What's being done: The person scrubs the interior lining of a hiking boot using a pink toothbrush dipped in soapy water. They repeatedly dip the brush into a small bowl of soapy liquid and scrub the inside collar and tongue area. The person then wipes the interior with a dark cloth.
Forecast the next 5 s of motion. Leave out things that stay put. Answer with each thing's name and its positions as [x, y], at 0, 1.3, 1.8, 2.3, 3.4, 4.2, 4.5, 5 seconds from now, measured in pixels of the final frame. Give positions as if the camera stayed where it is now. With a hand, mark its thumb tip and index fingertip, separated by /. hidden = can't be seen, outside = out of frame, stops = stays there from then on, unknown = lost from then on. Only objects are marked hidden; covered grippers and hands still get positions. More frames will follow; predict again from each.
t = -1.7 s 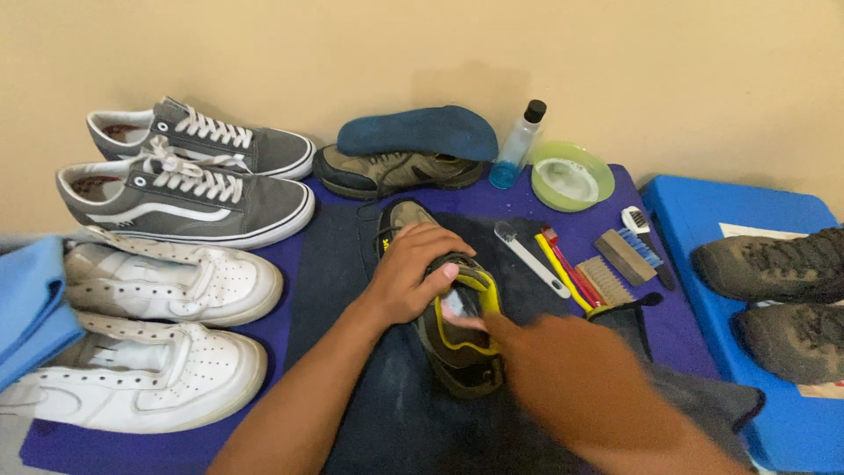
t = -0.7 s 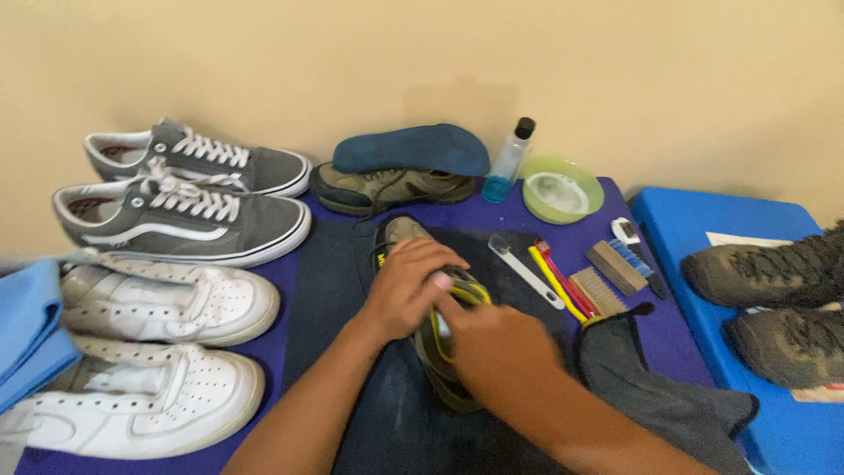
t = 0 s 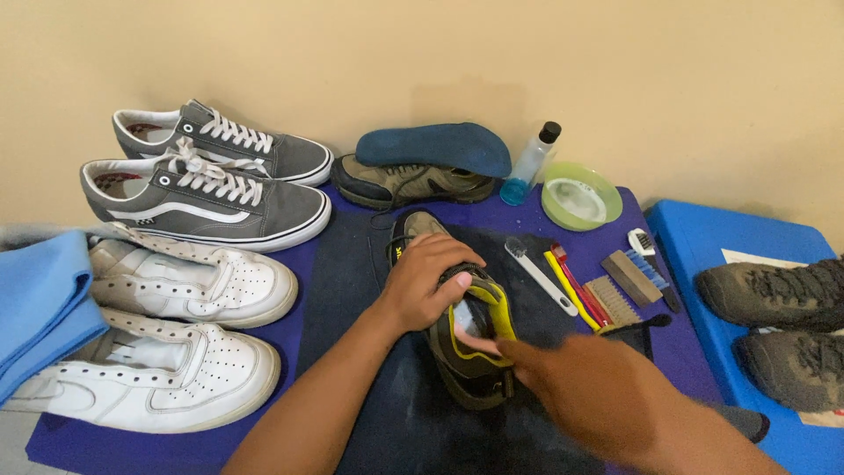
olive hiking shoe with yellow lining: [454, 317] [456, 316] [464, 312] [463, 357] stops
long pink brush: [491, 347] [613, 382] [613, 399] [613, 395] [614, 217] [612, 216] [608, 225] [620, 224]
left hand: [469, 274]/[483, 267] [474, 298]/[488, 261] [482, 262]/[485, 264] [491, 303]/[454, 270] [469, 258]/[466, 249] [445, 231]/[485, 267] [462, 240]/[485, 268] [472, 257]/[486, 273]
right hand: [524, 374]/[484, 344] [694, 454]/[662, 397] [652, 474]/[640, 433] outside/[644, 430] [628, 235]/[631, 231] [626, 242]/[631, 229] [617, 249]/[624, 236] [636, 248]/[641, 238]

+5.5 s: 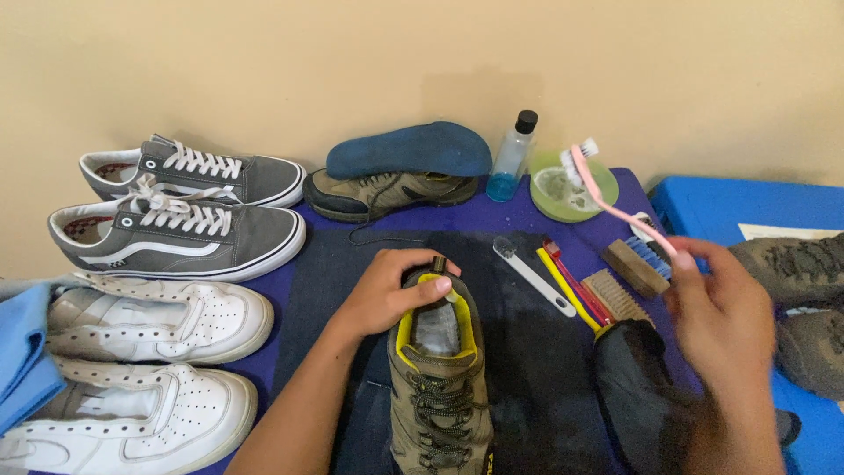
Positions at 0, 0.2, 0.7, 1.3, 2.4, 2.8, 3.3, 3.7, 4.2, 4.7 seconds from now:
long pink brush: [625, 216] [629, 288] [493, 347] [502, 324] [643, 226] [612, 217] [626, 216] [619, 251] [499, 356] [496, 362]
left hand: [450, 283]/[458, 277] [435, 273]/[453, 266] [427, 262]/[449, 272] [443, 267]/[432, 289] [432, 254]/[404, 279] [434, 255]/[408, 280] [437, 257]/[415, 282] [434, 256]/[440, 280] [436, 259]/[446, 278] [445, 274]/[454, 276]
right hand: [683, 255]/[666, 245] [720, 344]/[686, 312] [547, 406]/[504, 343] [568, 350]/[516, 315] [701, 258]/[683, 282] [640, 254]/[631, 245] [635, 255]/[623, 264] [643, 322]/[607, 324] [526, 415]/[544, 394] [531, 411]/[547, 396]

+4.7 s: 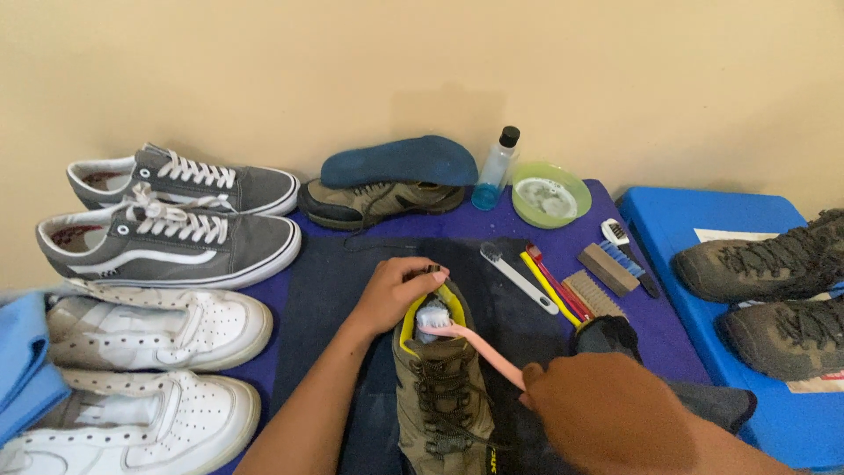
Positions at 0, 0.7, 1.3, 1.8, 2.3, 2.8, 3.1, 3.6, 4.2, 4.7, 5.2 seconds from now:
long pink brush: [493, 356] [487, 350] [485, 355] [483, 359] [488, 355] [486, 356] [499, 353] [509, 350] [473, 335] [465, 328] [483, 372]
left hand: [443, 276]/[450, 278] [448, 274]/[450, 276] [451, 278]/[449, 274] [452, 281]/[447, 270] [455, 281]/[448, 269] [450, 281]/[443, 281] [449, 271]/[437, 278] [445, 272]/[431, 281] [446, 273]/[439, 270] stops
right hand: [527, 399]/[540, 386] [536, 386]/[520, 347] [541, 427]/[517, 374] [531, 445]/[511, 392] [532, 439]/[515, 387] [535, 377]/[518, 350] [526, 367]/[507, 331] [540, 381]/[560, 379] [503, 397]/[479, 346] [512, 349]/[490, 327] [485, 435]/[443, 356]

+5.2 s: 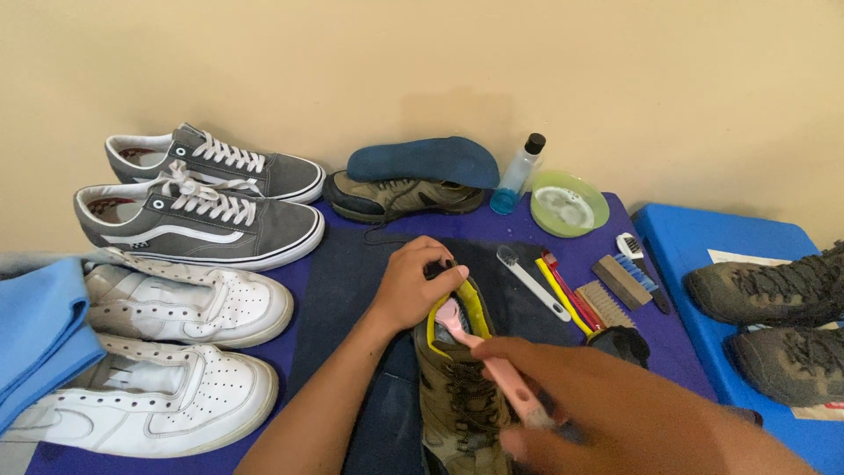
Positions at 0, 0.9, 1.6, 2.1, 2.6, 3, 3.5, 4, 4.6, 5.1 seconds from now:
long pink brush: [501, 369] [540, 304] [560, 288] [658, 243] [595, 229] [592, 229] [603, 228] [612, 234] [638, 237] [651, 242]
left hand: [465, 270]/[454, 271] [457, 269]/[452, 276] [458, 269]/[454, 275] [454, 265]/[454, 274] [457, 265]/[452, 276] [456, 263]/[452, 276] [457, 263]/[452, 274] [458, 264]/[454, 273] [433, 285]/[434, 251] [455, 280]/[445, 270]
right hand: [502, 430]/[461, 353] [542, 305]/[529, 296] [575, 288]/[556, 280] [712, 258]/[688, 245] [600, 224]/[598, 222] [591, 226]/[592, 223] [616, 227]/[612, 224] [642, 240]/[628, 237] [663, 239]/[658, 242] [682, 247]/[667, 244]

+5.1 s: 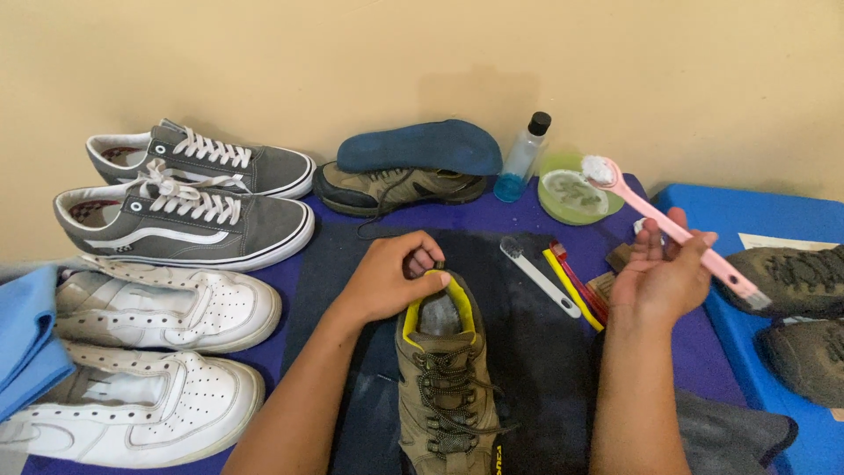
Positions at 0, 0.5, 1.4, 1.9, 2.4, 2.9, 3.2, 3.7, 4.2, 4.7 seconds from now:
olive hiking shoe with yellow lining: [446, 372] [445, 375] [447, 372] [449, 374] [447, 369] [446, 376] [448, 371] [447, 375] [451, 374] [452, 389]
long pink brush: [673, 230] [587, 260] [519, 296] [541, 294] [561, 299] [517, 310] [554, 317] [505, 296] [495, 326] [505, 354]
left hand: [450, 278]/[440, 266] [444, 274]/[437, 263] [448, 255]/[473, 277] [449, 257]/[471, 283] [449, 260]/[470, 285] [451, 259]/[471, 288] [449, 260]/[471, 285] [452, 257]/[470, 286] [444, 259]/[470, 283] [465, 277]/[478, 299]
right hand: [709, 235]/[691, 231] [621, 244]/[603, 244] [508, 287]/[489, 301] [536, 298]/[514, 292] [562, 310]/[556, 296] [507, 310]/[485, 308] [552, 320]/[547, 310] [501, 293]/[482, 300] [485, 318]/[459, 324] [491, 340]/[475, 351]

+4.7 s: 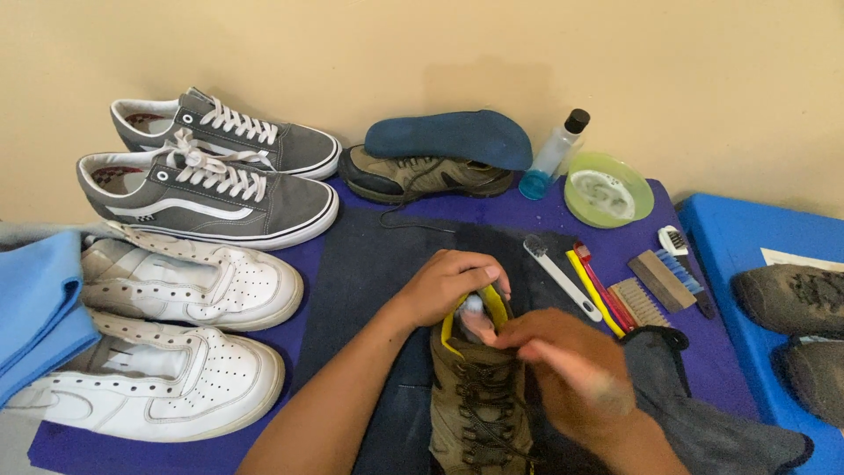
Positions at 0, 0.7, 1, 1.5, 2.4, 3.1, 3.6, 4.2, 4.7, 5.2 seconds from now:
olive hiking shoe with yellow lining: [477, 383] [480, 384] [478, 380] [480, 381] [480, 378] [481, 374] [479, 371] stops
long pink brush: [541, 352] [612, 314] [598, 335] [546, 385] [585, 375] [578, 379] [571, 384] stops
white toothbrush: [563, 280] [563, 280] [563, 280] [563, 280] [563, 280] [563, 280] [563, 280] [587, 255] [639, 204] [632, 205]
left hand: [498, 271]/[507, 295] [492, 262]/[499, 293] [486, 255]/[497, 289] [489, 256]/[498, 291] [462, 238]/[496, 285] [465, 235]/[493, 282] stops
right hand: [527, 337]/[508, 346] [602, 309]/[585, 305] [598, 326]/[600, 330] [563, 434]/[541, 409] [596, 367]/[605, 358] [581, 409]/[567, 389] [600, 319]/[598, 304] [618, 279]/[621, 271] [658, 234]/[655, 232] [646, 241]/[646, 232]

